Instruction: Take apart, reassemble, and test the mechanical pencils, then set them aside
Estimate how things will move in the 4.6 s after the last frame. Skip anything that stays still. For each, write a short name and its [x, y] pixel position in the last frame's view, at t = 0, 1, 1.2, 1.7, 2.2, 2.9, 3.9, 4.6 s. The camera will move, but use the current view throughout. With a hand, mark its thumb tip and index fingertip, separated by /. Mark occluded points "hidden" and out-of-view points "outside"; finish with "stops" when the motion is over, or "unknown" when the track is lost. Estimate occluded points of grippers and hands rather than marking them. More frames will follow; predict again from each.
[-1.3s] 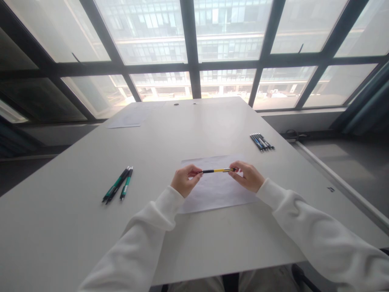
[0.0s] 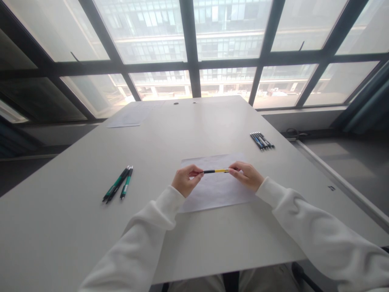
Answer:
yellow and black mechanical pencil: [219, 171] [219, 171] [219, 172] [220, 170] [220, 169] [234, 173] [233, 173] [221, 168]
left hand: [204, 175]/[203, 174] [204, 176]/[203, 174] [204, 176]/[204, 175] [204, 177]/[204, 175] [206, 179]/[205, 178] [213, 189]/[212, 173] [213, 188]/[211, 171] [206, 175]/[207, 175]
right hand: [231, 172]/[230, 172] [230, 173]/[228, 171] [230, 174]/[229, 173] [234, 166]/[229, 165] [239, 160]/[233, 161] [226, 175]/[225, 175] [226, 175]/[226, 174] [241, 163]/[228, 164]

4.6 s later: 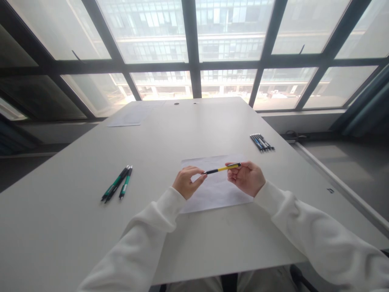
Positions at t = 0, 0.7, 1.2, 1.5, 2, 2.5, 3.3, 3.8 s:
yellow and black mechanical pencil: [222, 169] [221, 180] [238, 151] [253, 141] [253, 143] stops
left hand: [206, 176]/[207, 175] [206, 178]/[206, 176] [199, 171]/[200, 169] [199, 172]/[199, 171] [198, 172]/[199, 171] stops
right hand: [241, 164]/[229, 165] [227, 186]/[222, 180] [240, 155]/[241, 157] [252, 142]/[254, 144] [252, 143]/[253, 144] [253, 143]/[255, 143] [252, 141]/[255, 141] [235, 173]/[232, 173]

